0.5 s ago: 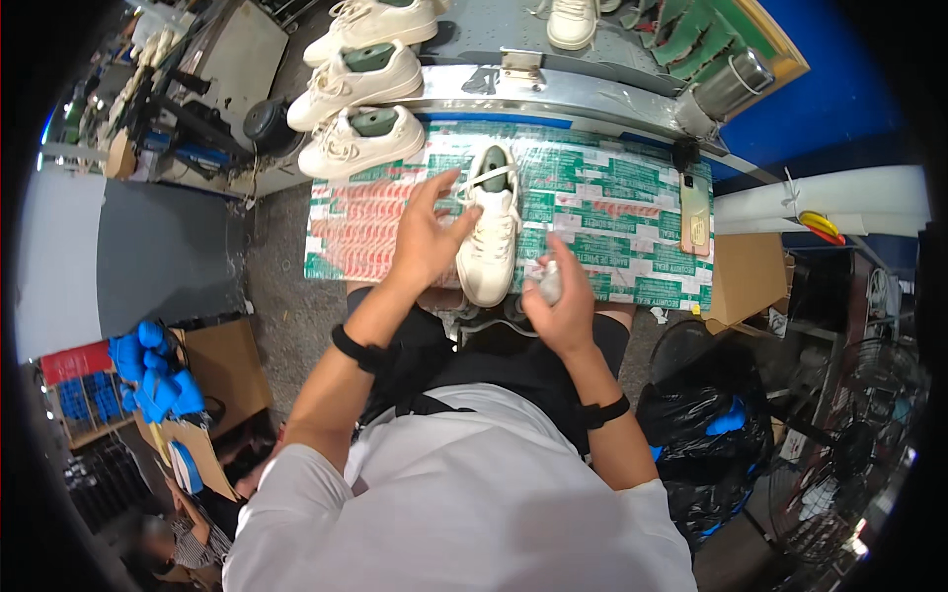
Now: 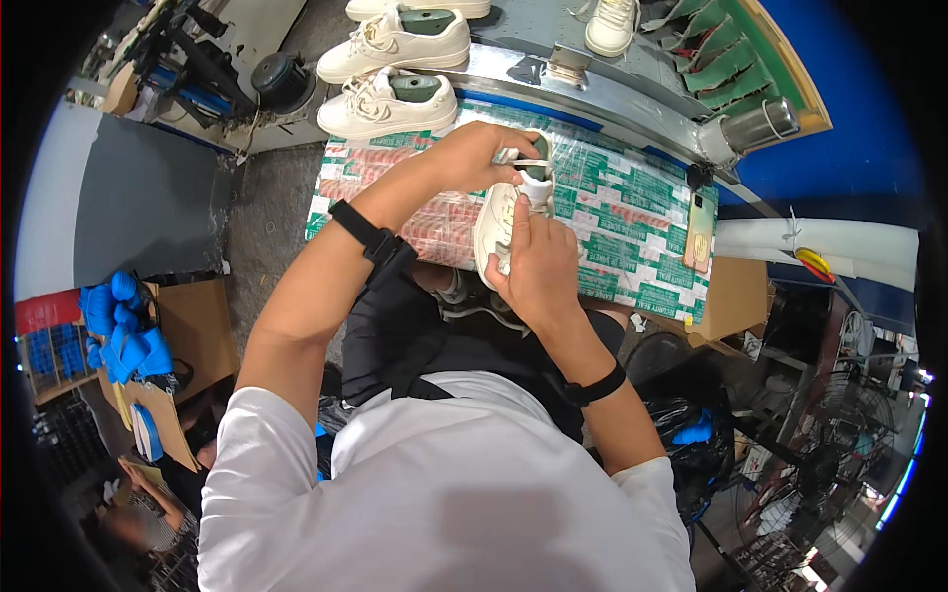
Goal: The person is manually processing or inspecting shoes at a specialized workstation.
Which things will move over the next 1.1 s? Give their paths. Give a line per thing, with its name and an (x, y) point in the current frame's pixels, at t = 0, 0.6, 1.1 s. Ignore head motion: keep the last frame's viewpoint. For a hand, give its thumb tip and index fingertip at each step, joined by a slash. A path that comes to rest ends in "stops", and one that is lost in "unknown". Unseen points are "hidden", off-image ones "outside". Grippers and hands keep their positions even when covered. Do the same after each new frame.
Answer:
small white wad of cloth: (502, 262) (457, 280) (530, 273)
left hand: (515, 181)/(539, 156) (511, 181)/(531, 158) (541, 187)/(526, 153)
right hand: (496, 260)/(520, 200) (441, 289)/(443, 244) (514, 266)/(551, 213)

